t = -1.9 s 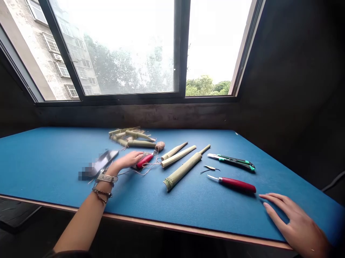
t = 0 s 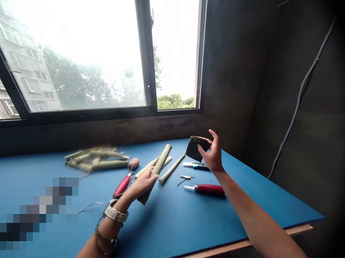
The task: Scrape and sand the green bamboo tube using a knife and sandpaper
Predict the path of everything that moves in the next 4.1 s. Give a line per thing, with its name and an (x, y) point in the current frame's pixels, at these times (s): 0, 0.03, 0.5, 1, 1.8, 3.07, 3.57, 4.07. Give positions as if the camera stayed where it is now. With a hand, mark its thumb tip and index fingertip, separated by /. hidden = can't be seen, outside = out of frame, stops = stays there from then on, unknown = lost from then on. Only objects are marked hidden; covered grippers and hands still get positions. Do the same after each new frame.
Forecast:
thick green bamboo tube: (155, 173) (155, 173) (161, 178) (159, 173) (164, 178) (159, 169) (188, 176) hidden
dark folded sandpaper: (197, 148) (196, 148) (189, 146) (173, 168) (189, 150) hidden hidden (174, 180)
left hand: (159, 177)/(160, 171) (159, 176)/(161, 169) (165, 179)/(171, 170) (152, 159)/(171, 170) (154, 161)/(172, 175) (147, 159)/(167, 165) (133, 195)/(173, 182) unknown
right hand: (198, 144)/(208, 131) (197, 145)/(207, 130) (181, 159)/(172, 153) (176, 168)/(162, 166) (183, 161)/(170, 155) (182, 169)/(169, 164) unknown

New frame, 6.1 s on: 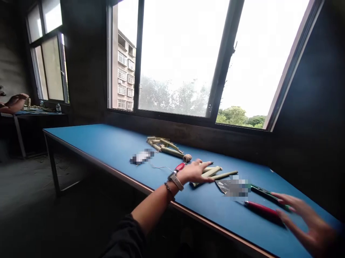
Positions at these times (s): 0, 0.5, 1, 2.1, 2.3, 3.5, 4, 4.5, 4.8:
left hand: (216, 183)/(212, 163) (206, 185)/(211, 178) (204, 180)/(201, 175) (203, 181)/(199, 176) (203, 182)/(199, 177) (204, 178)/(200, 179) (203, 171)/(201, 177) stops

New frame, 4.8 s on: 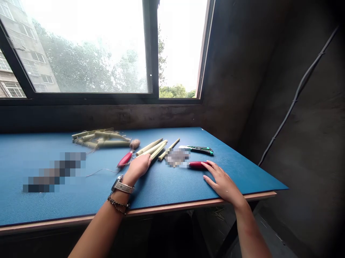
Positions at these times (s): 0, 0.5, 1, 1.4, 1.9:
right hand: (205, 175)/(201, 163) (205, 174)/(201, 163) (205, 174)/(201, 163) (205, 174)/(201, 163) (189, 165)/(185, 152)

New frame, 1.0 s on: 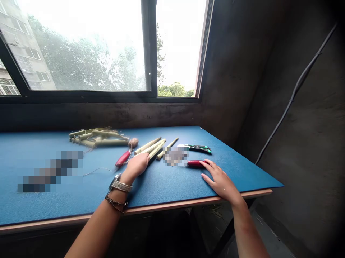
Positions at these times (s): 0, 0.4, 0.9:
right hand: (203, 173)/(199, 161) (203, 172)/(199, 161) (188, 163)/(183, 150)

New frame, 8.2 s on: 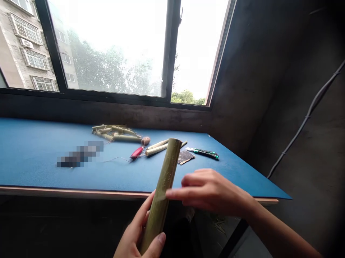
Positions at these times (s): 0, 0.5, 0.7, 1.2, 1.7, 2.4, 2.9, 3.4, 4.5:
thick green bamboo tube: hidden (155, 198) (150, 200) (140, 202) (155, 208) (172, 204) (170, 203) hidden (167, 233)
dark folded sandpaper: (185, 157) (185, 157) (185, 157) (181, 167) hidden (207, 204) (201, 202) (212, 209) hidden
red-handled carving knife: (199, 147) (203, 138) (203, 156) (210, 161) stops
right hand: (186, 190)/(170, 183) (201, 145)/(198, 135) (205, 158)/(202, 152) (178, 183)/(175, 165) (184, 217)/(168, 216) (187, 189)/(170, 186) (187, 188)/(170, 184) (187, 189)/(171, 185) (204, 207)/(184, 198)

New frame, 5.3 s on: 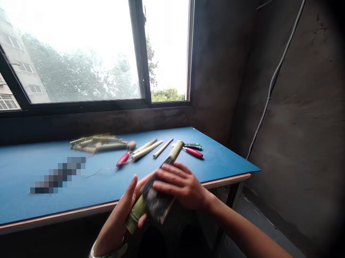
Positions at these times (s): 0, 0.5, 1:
thick green bamboo tube: (154, 187) (156, 180) hidden
dark folded sandpaper: (159, 193) (171, 163) (177, 156)
right hand: (177, 174)/(161, 171) (179, 167)/(164, 162) (187, 160)/(174, 153)

